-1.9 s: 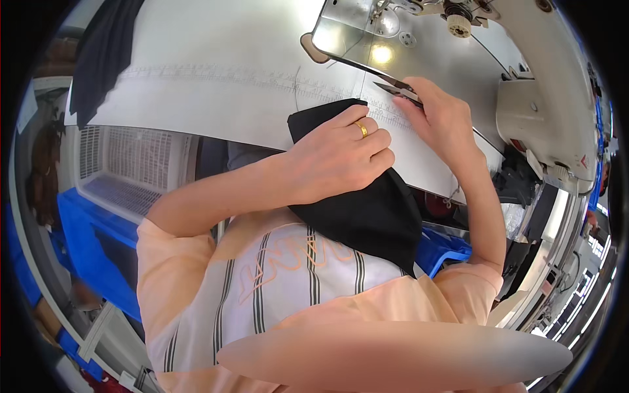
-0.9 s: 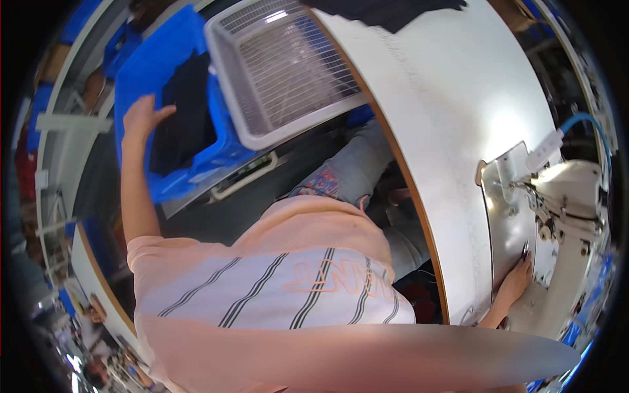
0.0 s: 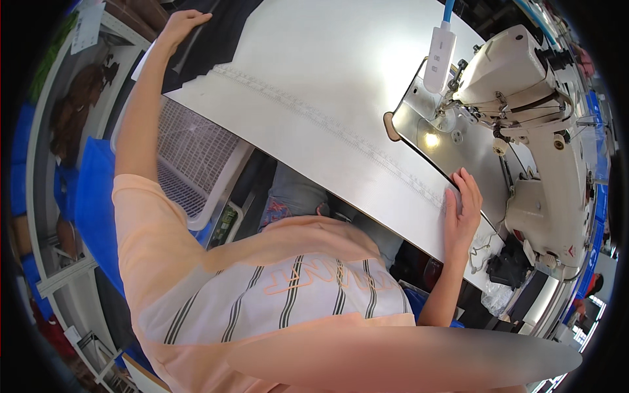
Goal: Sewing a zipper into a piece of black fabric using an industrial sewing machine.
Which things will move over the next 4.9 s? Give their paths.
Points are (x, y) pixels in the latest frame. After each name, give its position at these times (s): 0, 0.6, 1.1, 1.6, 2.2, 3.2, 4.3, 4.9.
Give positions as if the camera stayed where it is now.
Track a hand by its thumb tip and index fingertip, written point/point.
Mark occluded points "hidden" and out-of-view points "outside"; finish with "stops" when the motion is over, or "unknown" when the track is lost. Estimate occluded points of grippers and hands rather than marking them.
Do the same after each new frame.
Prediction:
black fabric panel with slot: (211, 39) (321, 70) (334, 68) (329, 81) stops
rectangular black fabric strip: hidden (536, 295) (530, 288) (449, 204) (434, 196) (427, 196) (426, 209) (419, 185)
left hand: (207, 18)/(203, 20) (330, 100)/(339, 80) (348, 97)/(360, 77) (370, 172)/(415, 166) (365, 178)/(374, 170) (356, 177)/(371, 174) (367, 190)/(378, 158) (398, 145)/(422, 130)
right hand: (451, 191)/(457, 176) (480, 259)/(492, 249) (534, 295)/(532, 292) (417, 217)/(425, 211) (441, 223)/(444, 217) (349, 225)/(377, 180) (398, 259)/(405, 253) (514, 286)/(517, 280)

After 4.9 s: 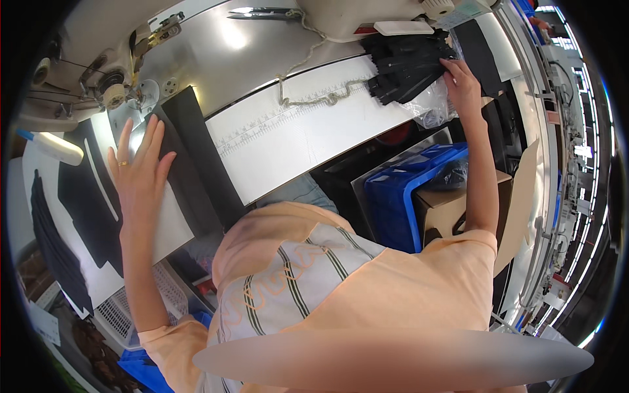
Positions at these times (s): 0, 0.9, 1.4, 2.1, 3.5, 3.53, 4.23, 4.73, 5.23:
rectangular black fabric strip: (197, 162) (216, 159) (221, 155) (218, 160) (217, 166) (217, 166) (220, 161) (200, 148) (204, 150)
left hand: (167, 152)/(159, 122) (174, 158)/(170, 142) (181, 156)/(171, 132) (182, 158)/(168, 129) (175, 149)/(165, 132) (177, 149)/(166, 132) (176, 145)/(164, 131) (165, 132)/(159, 121) (164, 130)/(160, 122)
right hand: (452, 68)/(448, 60) (192, 139)/(179, 138) (203, 127)/(189, 127) (200, 131)/(181, 130) (194, 138)/(173, 123) (194, 138)/(173, 123) (199, 137)/(174, 118) (233, 202)/(208, 196) (238, 211)/(223, 209)

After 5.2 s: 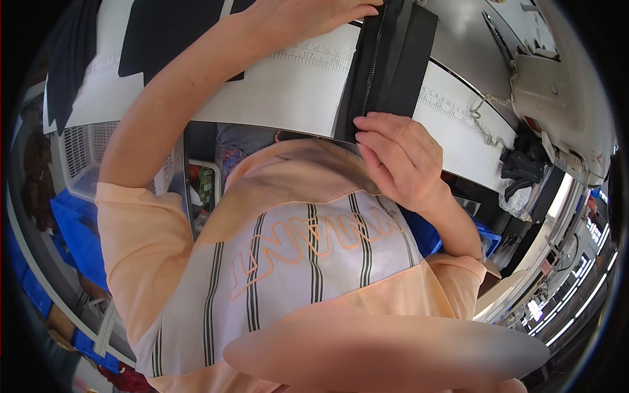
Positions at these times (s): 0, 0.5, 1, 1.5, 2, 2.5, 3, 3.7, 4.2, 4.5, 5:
black fabric panel with slot: (177, 29) (177, 29) (177, 29) (177, 29) (177, 29) (177, 29) (177, 29) (177, 29) outside outside (233, 33)
rectangular black fabric strip: (401, 74) (402, 72) (392, 85) (392, 85) (391, 87) (386, 98) (384, 97) (390, 94) (385, 95) (386, 94) (415, 108)
black zipper: (371, 71) (367, 68) (366, 69) (365, 70) (366, 70) (364, 82) (362, 83) (361, 83) (358, 82) (360, 84) (397, 93)
left hand: (371, 13)/(371, 3) (370, 27)/(376, 1) (357, 49)/(381, 1) (356, 50)/(379, 2) (358, 48)/outside outside outside outside (218, 101)/(218, 50) (189, 86)/(210, 48) (197, 126)/(233, 90)
right hand: (364, 146)/(366, 135) (352, 151)/(349, 140) (381, 44)/(391, 17) (378, 41)/(388, 6) (381, 51)/(390, 25) (379, 68)/(389, 39) (378, 70)/(390, 44) (372, 72)/(386, 44) (371, 71)/(383, 43) (374, 69)/(386, 43) (413, 79)/(426, 58)

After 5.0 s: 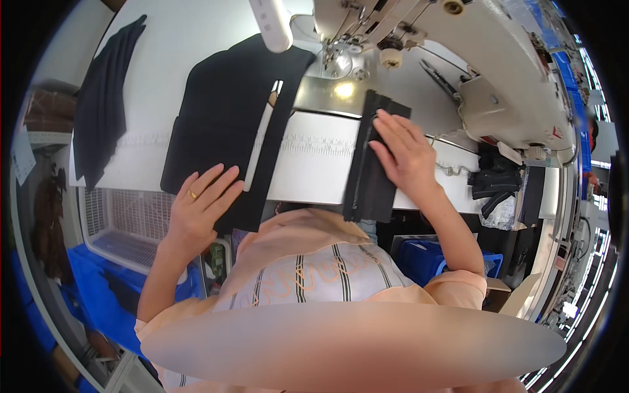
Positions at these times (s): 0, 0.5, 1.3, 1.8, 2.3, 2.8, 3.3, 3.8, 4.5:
black fabric panel with slot: (234, 128) (278, 154) (289, 157) (294, 146) (286, 139) (294, 140) (286, 137) (286, 146) (284, 147)
rectangular black fabric strip: (379, 165) (395, 171) (395, 171) (395, 169) (387, 167) (379, 165) (357, 165) stops
black zipper: (363, 157) (379, 159) (379, 160) (380, 160) (371, 159) (361, 159) (328, 133) stops
left hand: (213, 200)/(239, 172) (285, 219)/(293, 202) (299, 85)/(294, 62) (317, 45)/(300, 43) (311, 45)/(301, 36) (297, 211)/(304, 179) (309, 226)/(305, 193) (290, 215)/(305, 196) (288, 213)/(309, 196)
right hand: (374, 142)/(378, 122) (393, 144)/(398, 125) stops

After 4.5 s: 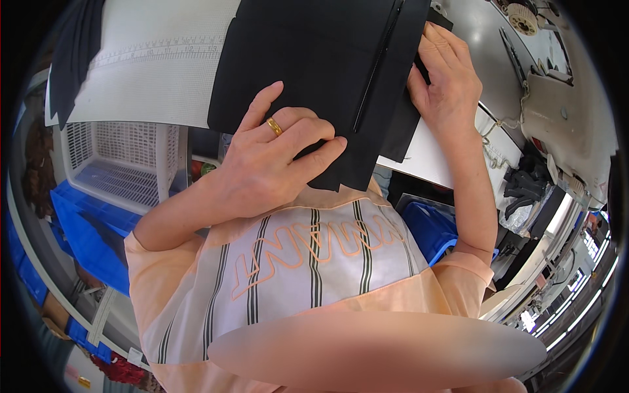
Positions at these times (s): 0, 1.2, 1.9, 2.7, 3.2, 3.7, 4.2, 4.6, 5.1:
black fabric panel with slot: (316, 71) (316, 68) (317, 61) (320, 57) (321, 66) (320, 69) (316, 74) (320, 69) (319, 69)
left hand: (303, 158)/(335, 142) (304, 160)/(333, 143) (299, 173)/(333, 147) (311, 154)/(345, 112) (370, 12)/(380, 1) (376, 22)/(379, 2) (381, 26)/(383, 2) (380, 28)/(383, 4) (378, 29)/(388, 3)
right hand: (416, 61)/(408, 26) (408, 60)/(408, 30) (411, 62)/(405, 29) (410, 61)/(405, 28) (402, 62)/(404, 32) (402, 62)/(403, 34) (399, 58)/(395, 32) (399, 65)/(404, 35) (400, 66)/(403, 30)

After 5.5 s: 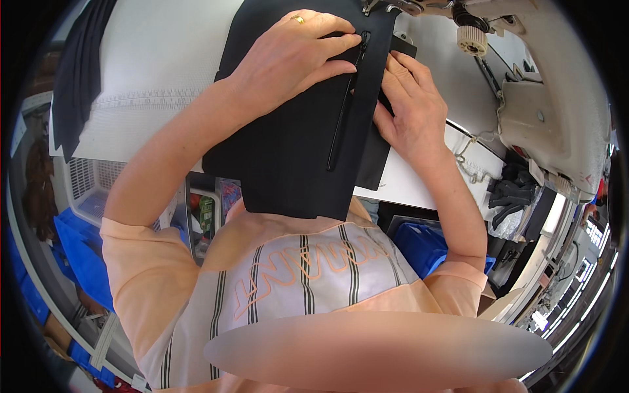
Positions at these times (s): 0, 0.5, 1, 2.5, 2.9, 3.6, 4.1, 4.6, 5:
black fabric panel with slot: (298, 108) (296, 104) (302, 90) stops
rectangular black fabric strip: (375, 142) (375, 141) (382, 126) (393, 101) stops
black zipper: (346, 102) (347, 100) (354, 85) stops
left hand: (345, 68)/(356, 37) (344, 70)/(357, 36) (352, 56)/(364, 23) (357, 69)/(363, 24) stops
right hand: (372, 98)/(371, 63) (365, 95)/(371, 59) (377, 86)/(378, 48) (598, 184)/(594, 178) (596, 196)/(594, 188) unknown

